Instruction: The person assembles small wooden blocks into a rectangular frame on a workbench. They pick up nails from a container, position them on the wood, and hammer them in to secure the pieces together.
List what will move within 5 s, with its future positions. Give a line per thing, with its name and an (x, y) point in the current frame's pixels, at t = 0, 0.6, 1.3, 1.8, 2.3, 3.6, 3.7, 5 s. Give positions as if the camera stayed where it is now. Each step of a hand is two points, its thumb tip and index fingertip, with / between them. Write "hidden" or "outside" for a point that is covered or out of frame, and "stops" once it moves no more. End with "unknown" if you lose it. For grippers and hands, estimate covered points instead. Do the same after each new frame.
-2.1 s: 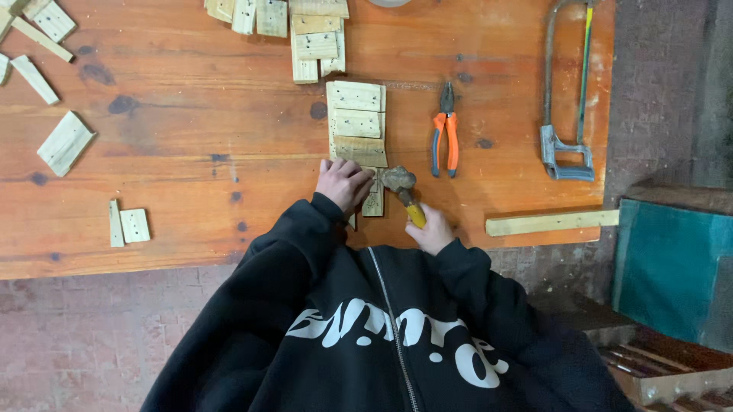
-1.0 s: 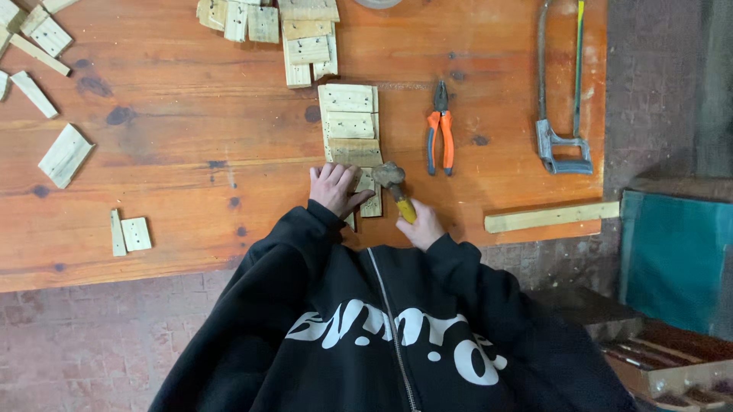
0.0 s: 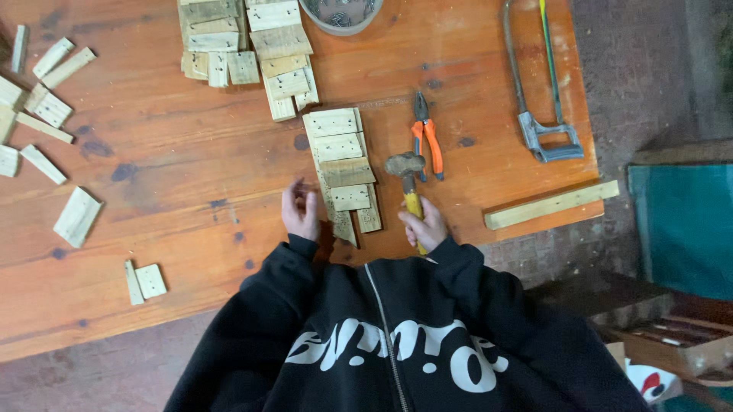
yellow-handled hammer: (410, 190) (456, 150) (457, 122) (459, 118) (478, 112) stops
small metal nail: hidden hidden hidden hidden hidden (355, 14) (368, 36) (341, 196)
left hand: (311, 193)/(303, 179) (447, 172)/(440, 154) (403, 113)/(427, 101) (480, 131)/(475, 117) (399, 72)/(392, 62) (358, 80)/(343, 44) (354, 96)/(341, 67) (341, 209)/(319, 179)
right hand: (400, 214)/(402, 207) (459, 171)/(470, 155) (465, 132)/(483, 108) (469, 126)/(485, 101) (412, 78)/(409, 66) (357, 13)/(355, 13) (372, 36)/(369, 35) (343, 195)/(341, 194)

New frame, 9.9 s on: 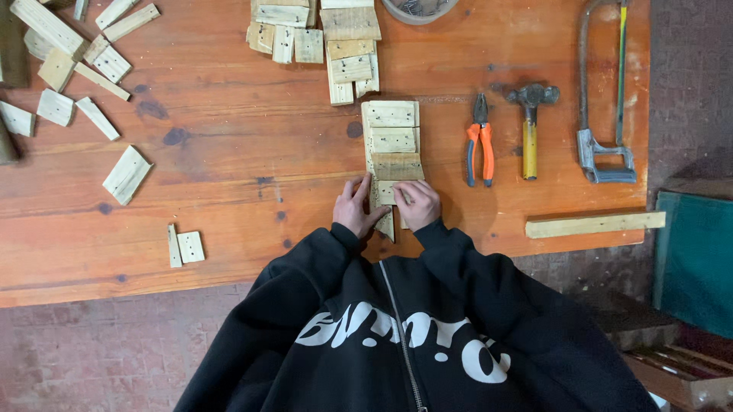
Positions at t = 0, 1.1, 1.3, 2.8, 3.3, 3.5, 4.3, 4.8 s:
small metal nail: (394, 188) hidden hidden hidden hidden hidden (393, 194) (416, 210)
left hand: (388, 211)/(370, 172) (388, 206)/(371, 173) (388, 206)/(371, 173) (387, 207)/(370, 173) (387, 208)/(371, 174) (388, 207)/(370, 172) (388, 207)/(371, 173) (388, 207)/(381, 184)
right hand: (395, 187)/(393, 187) (388, 191)/(384, 193) (387, 190)/(383, 192) (387, 190)/(385, 193) (385, 192)/(382, 193) (390, 192)/(386, 194) (397, 194)/(396, 195) (423, 210)/(423, 209)

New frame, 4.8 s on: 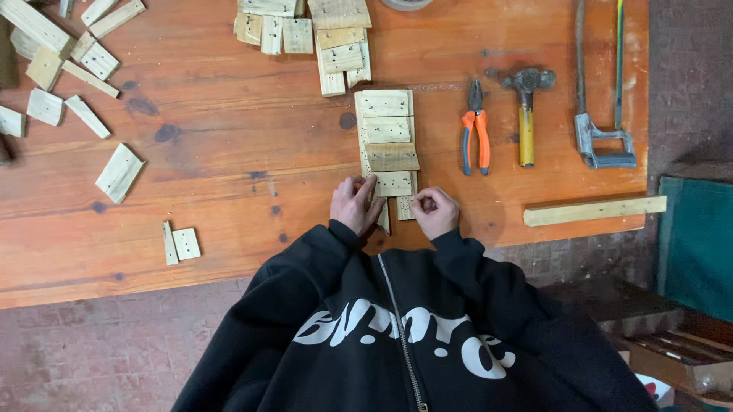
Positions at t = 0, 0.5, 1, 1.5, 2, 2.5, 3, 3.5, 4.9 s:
small metal nail: (411, 201) (407, 203) (396, 188) (383, 182) (383, 181) (382, 182) (381, 182) hidden hidden
left hand: (384, 199)/(376, 176) (382, 207)/(374, 198) (379, 194)/(372, 184) (377, 193)/(372, 184) (386, 199)/(375, 184) (386, 201)/(374, 185) (386, 199)/(376, 184) (385, 201)/(376, 185) (455, 216)/(467, 204)
right hand: (418, 201)/(418, 200) (411, 202)/(412, 200) (400, 189)/(398, 189) (388, 181)/(385, 183) (389, 182)/(386, 185) (389, 182)/(386, 185) (386, 182)/(384, 186) (383, 181)/(382, 185) (451, 204)/(451, 194)

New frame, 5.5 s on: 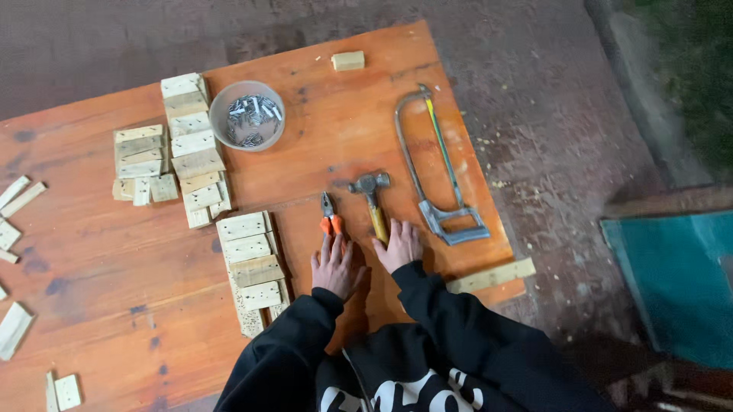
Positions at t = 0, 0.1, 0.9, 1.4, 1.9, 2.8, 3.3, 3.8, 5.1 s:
yellow-handled hammer: (376, 207) (376, 207) (389, 214) (307, 272) (261, 310) (251, 310) (257, 313) (257, 316) (278, 280)
orange-handled pliers: (332, 227) (332, 228) (349, 227) stops
small pale wooden block with holes: (261, 296) (261, 296) (261, 296) (261, 296) (263, 297) (267, 296) (271, 295) (272, 294) (280, 294)
left hand: (363, 268)/(351, 242) (361, 265)/(352, 242) (369, 272)/(365, 259) (304, 303)/(298, 296) (240, 307)/(234, 302) (238, 304)/(237, 305) (239, 304)/(238, 304) (239, 306)/(237, 306) (251, 274)/(250, 277)
right hand: (374, 242)/(393, 220) (371, 235)/(391, 216) (376, 232)/(397, 223) (303, 290)/(316, 292) (271, 333)/(277, 326) (263, 333)/(268, 325) (269, 335)/(274, 329) (270, 339)/(275, 333) (288, 300)/(294, 299)

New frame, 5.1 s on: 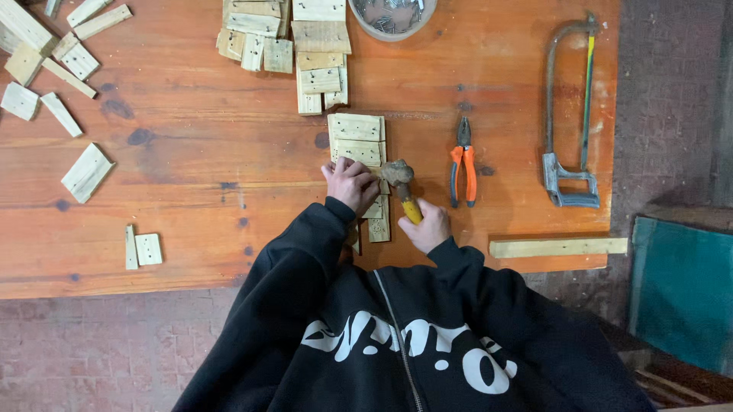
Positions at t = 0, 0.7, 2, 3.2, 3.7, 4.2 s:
yellow-handled hammer: (405, 195) (403, 195) (403, 202) (368, 196) (387, 174) (367, 165)
left hand: (377, 181)/(375, 183) (376, 183)/(374, 184) (358, 178)/(356, 175) (338, 181)/(338, 181) (346, 150)/(346, 151) (341, 151)/(342, 149)
right hand: (408, 217)/(415, 218) (406, 218)/(415, 220) (405, 223)/(414, 224) (374, 219)/(383, 218) (389, 199)/(397, 199) (370, 189)/(377, 188)

